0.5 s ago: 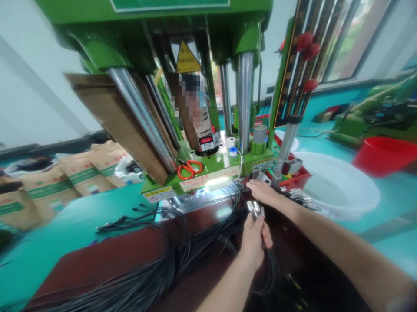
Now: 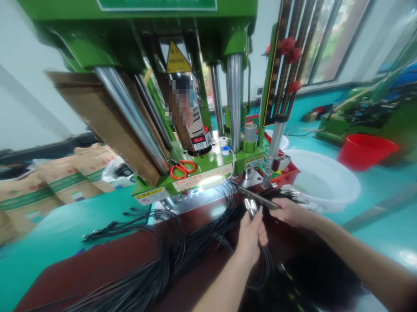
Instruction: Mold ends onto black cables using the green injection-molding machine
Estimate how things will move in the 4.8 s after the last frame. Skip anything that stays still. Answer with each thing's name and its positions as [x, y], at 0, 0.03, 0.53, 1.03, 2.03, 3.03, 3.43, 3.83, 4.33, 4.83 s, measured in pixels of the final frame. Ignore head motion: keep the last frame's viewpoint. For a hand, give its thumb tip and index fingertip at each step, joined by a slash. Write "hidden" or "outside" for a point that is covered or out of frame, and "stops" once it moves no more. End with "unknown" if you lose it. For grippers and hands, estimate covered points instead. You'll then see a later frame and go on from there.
bunch of black cables with metal plugs: [263, 250] [264, 251] [270, 257] [267, 254] [273, 260] [276, 261] [276, 261] [277, 264] [276, 262] [273, 264]
metal connector fixture bar: [257, 198] [257, 198] [270, 198] [269, 198] [267, 199] [266, 201] [264, 204] [264, 204] [263, 204] [258, 207]
left hand: [262, 210]/[260, 216] [265, 211]/[262, 218] [280, 219]/[275, 228] [268, 215]/[267, 224] [278, 216]/[278, 231] [275, 223]/[279, 230] [275, 225]/[279, 231] [274, 225]/[278, 230] [274, 225]/[278, 231] [274, 226]/[273, 224]
right hand: [269, 208]/[273, 213] [271, 209]/[274, 215] [282, 211]/[274, 215] [281, 213]/[270, 209] [286, 217]/[274, 212] [287, 223]/[279, 214] [285, 224]/[277, 215] [287, 223]/[279, 216] [286, 223]/[278, 215] [279, 222]/[271, 215]

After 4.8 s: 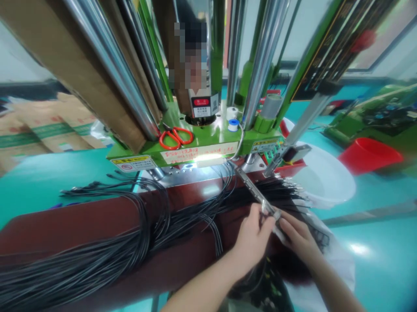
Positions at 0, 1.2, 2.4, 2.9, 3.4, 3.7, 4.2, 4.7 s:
bunch of black cables with metal plugs: [263, 260] [227, 270] [255, 250] [254, 248] [254, 250] [252, 253] [249, 238] [249, 244]
metal connector fixture bar: [259, 198] [268, 196] [262, 198] [264, 198] [261, 197] [258, 199] [265, 193] [258, 203]
left hand: [274, 221]/[271, 219] [211, 213]/[213, 224] [270, 208]/[259, 214] [250, 194]/[246, 204] [257, 202]/[250, 212] [256, 202]/[250, 213] [239, 189]/[242, 196] [251, 198]/[243, 205]

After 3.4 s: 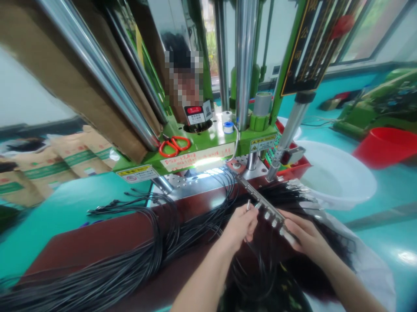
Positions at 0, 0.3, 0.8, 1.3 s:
bunch of black cables with metal plugs: [259, 256] [258, 260] [254, 244] [255, 250]
left hand: [258, 207]/[253, 218] [258, 207]/[253, 219] [239, 196]/[244, 202] [252, 204]/[246, 211]

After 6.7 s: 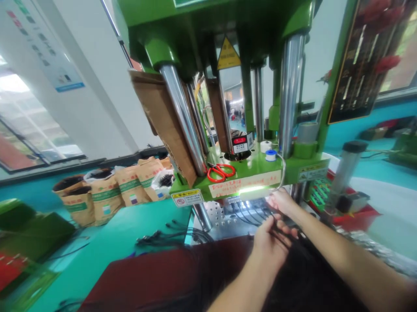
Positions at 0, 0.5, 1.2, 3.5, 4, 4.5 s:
bunch of black cables with metal plugs: [303, 269] [303, 269] [303, 269] [272, 222] [271, 227] [268, 229]
bunch of black cables with molded ends: [277, 232] [266, 297] [165, 248] [184, 234] stops
metal connector fixture bar: [282, 236] [282, 236] [282, 236] hidden hidden [254, 202]
metal connector fixture bar: [251, 206] [247, 203] [245, 221] hidden [255, 223] [255, 223]
left hand: [273, 214]/[277, 216] outside [162, 231]/[159, 238] [257, 201]/[264, 199] [245, 200]/[247, 200] [239, 202]/[234, 200]
right hand: [266, 185]/[265, 191] [270, 194]/[268, 196] [270, 222]/[269, 221] unknown

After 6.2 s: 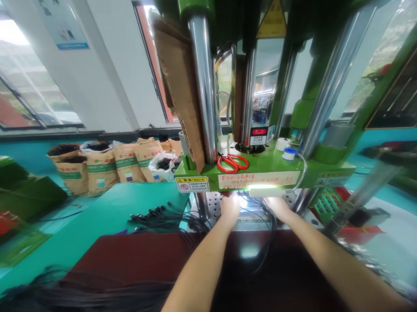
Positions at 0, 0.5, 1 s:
left hand: [237, 198]/[238, 196] [248, 198]/[245, 197] [242, 196]/[244, 194]
right hand: [264, 195]/[261, 197] [260, 194]/[255, 193] [253, 192]/[252, 190]

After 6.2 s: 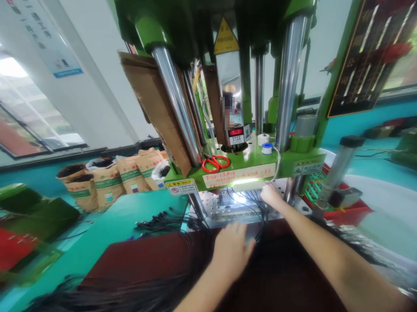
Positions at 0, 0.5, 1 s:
left hand: [250, 237]/[247, 223] [221, 274]/[217, 242] [224, 264]/[220, 236]
right hand: [260, 190]/[258, 185] [271, 191]/[266, 189] [282, 258]/[274, 236]

